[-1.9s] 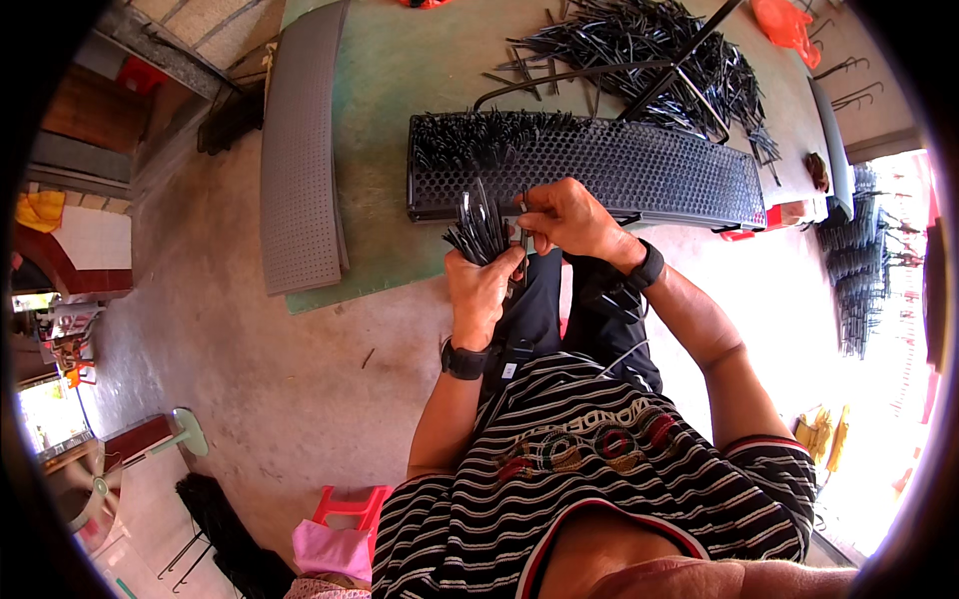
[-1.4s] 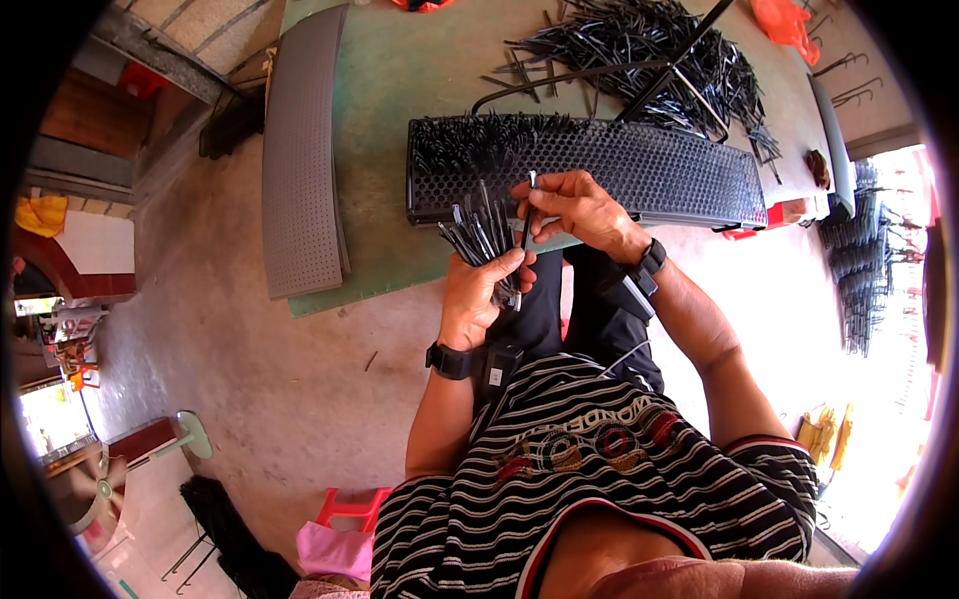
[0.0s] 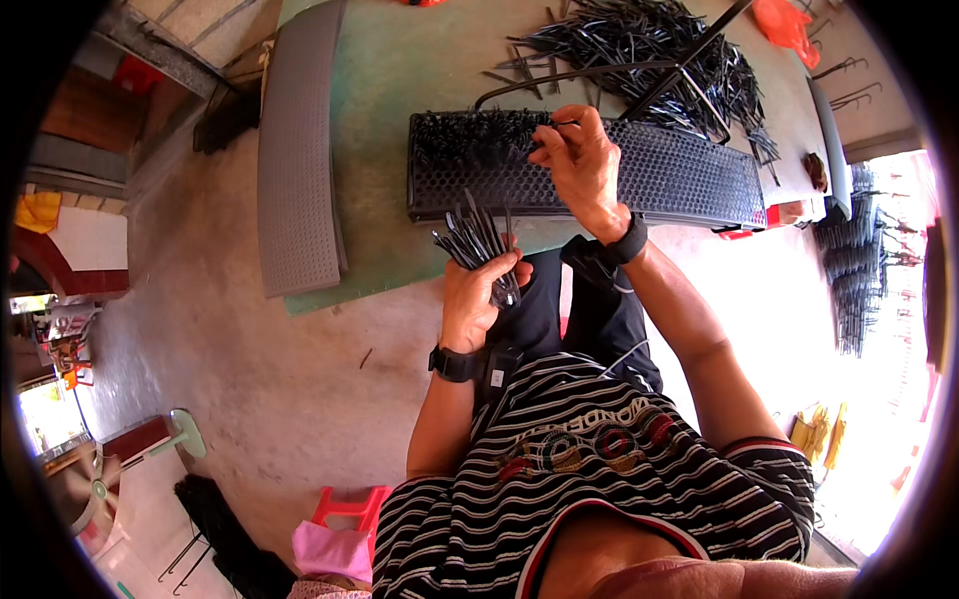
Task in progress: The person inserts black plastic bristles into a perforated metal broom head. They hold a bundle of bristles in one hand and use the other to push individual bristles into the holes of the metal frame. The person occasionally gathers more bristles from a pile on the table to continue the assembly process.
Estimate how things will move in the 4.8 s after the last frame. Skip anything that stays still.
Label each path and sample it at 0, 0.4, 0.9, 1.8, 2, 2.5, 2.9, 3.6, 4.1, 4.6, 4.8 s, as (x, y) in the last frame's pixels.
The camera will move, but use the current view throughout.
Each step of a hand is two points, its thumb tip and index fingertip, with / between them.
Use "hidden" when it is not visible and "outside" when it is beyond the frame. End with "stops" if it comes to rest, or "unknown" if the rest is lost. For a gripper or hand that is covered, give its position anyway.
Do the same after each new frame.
bundle of black plastic bristles: (481, 249) (477, 248) (491, 240) (504, 245) (522, 247) (531, 248) (523, 247) (532, 242) stops
left hand: (513, 254)/(511, 242) (507, 253)/(505, 239) (525, 253)/(519, 234) (534, 260)/(531, 244) (550, 264)/(549, 250) (557, 269)/(557, 252) (551, 268)/(550, 260) (560, 263)/(556, 252) (556, 262)/(553, 253) (554, 260)/(549, 258) (557, 261)/(551, 261)
right hand: (544, 131)/(553, 121) (518, 140)/(525, 127) (529, 177)/(526, 179) (532, 146)/(529, 138) (523, 197)/(513, 188) (578, 118)/(578, 112) (549, 132)/(550, 127) (556, 163)/(548, 164) (556, 131)/(560, 125) (523, 201)/(528, 195) (544, 163)/(539, 168)

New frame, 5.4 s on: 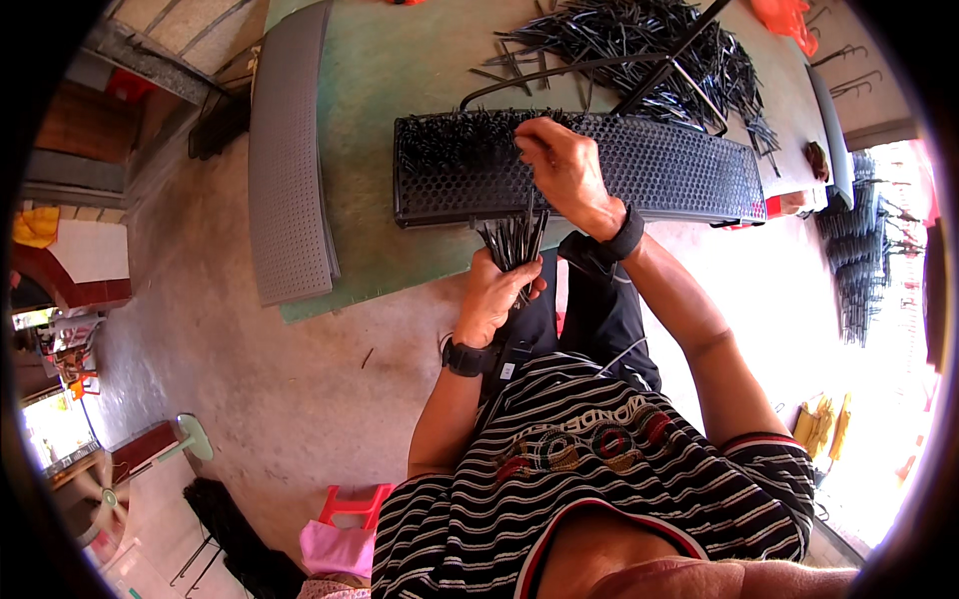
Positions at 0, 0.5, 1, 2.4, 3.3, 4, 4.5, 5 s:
bundle of black plastic bristles: (514, 246) (526, 247) (524, 244) (517, 239) (535, 233) (526, 229) (554, 239) (540, 233)
left hand: (543, 264)/(538, 259) (555, 266)/(551, 255) (554, 261)/(547, 248) (539, 242)/(542, 247) (562, 251)/(559, 246) (553, 247)/(550, 246) (577, 256)/(572, 257) (562, 251)/(562, 247)
right hand: (525, 142)/(523, 133) (524, 210)/(519, 201) (535, 215)/(542, 211) (536, 161)/(536, 154) (578, 120)/(575, 113) (548, 117)/(548, 110) (546, 212)/(530, 203) (584, 99)/(583, 87)

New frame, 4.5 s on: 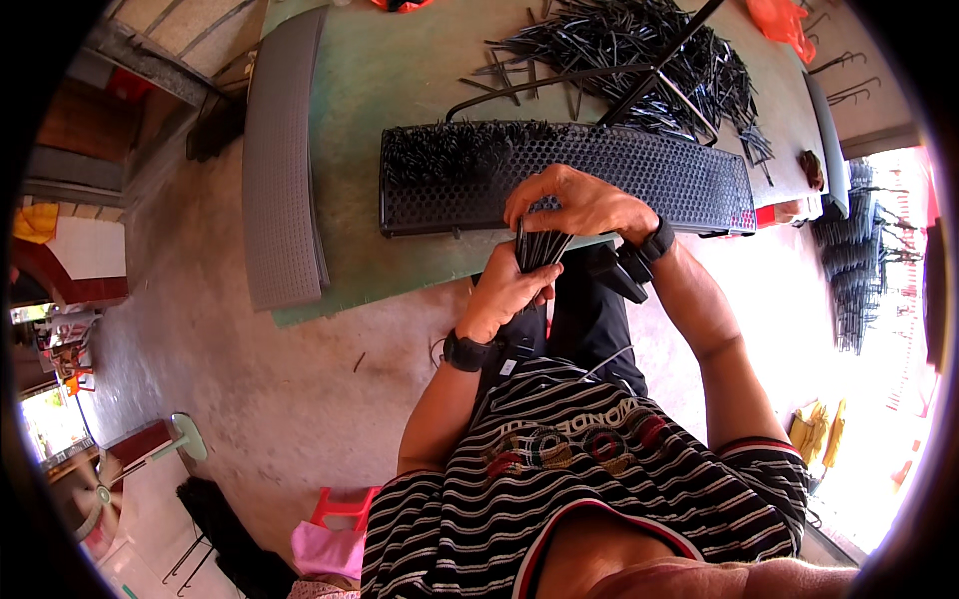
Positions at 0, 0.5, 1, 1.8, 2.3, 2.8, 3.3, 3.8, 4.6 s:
bundle of black plastic bristles: (538, 250) (523, 244) (498, 242) (529, 284) (494, 261) (477, 241) (489, 236) stops
single black plastic bristle: hidden hidden hidden hidden hidden hidden (525, 247) (555, 130) hidden
left hand: (560, 267)/(555, 268) (545, 262)/(546, 259) (525, 254)/(523, 245) (554, 289)/(559, 282) (499, 272)/(515, 248) (502, 228)/(495, 215) (518, 243)/(517, 233) stops
right hand: (528, 224)/(513, 216) (568, 111)/(567, 99) (525, 141)/(523, 132) (535, 272)/(518, 255) (502, 310)/(505, 301) (537, 228)/(497, 231) (530, 206)/(521, 208) (565, 126)/(579, 114) (530, 131)/(537, 126)

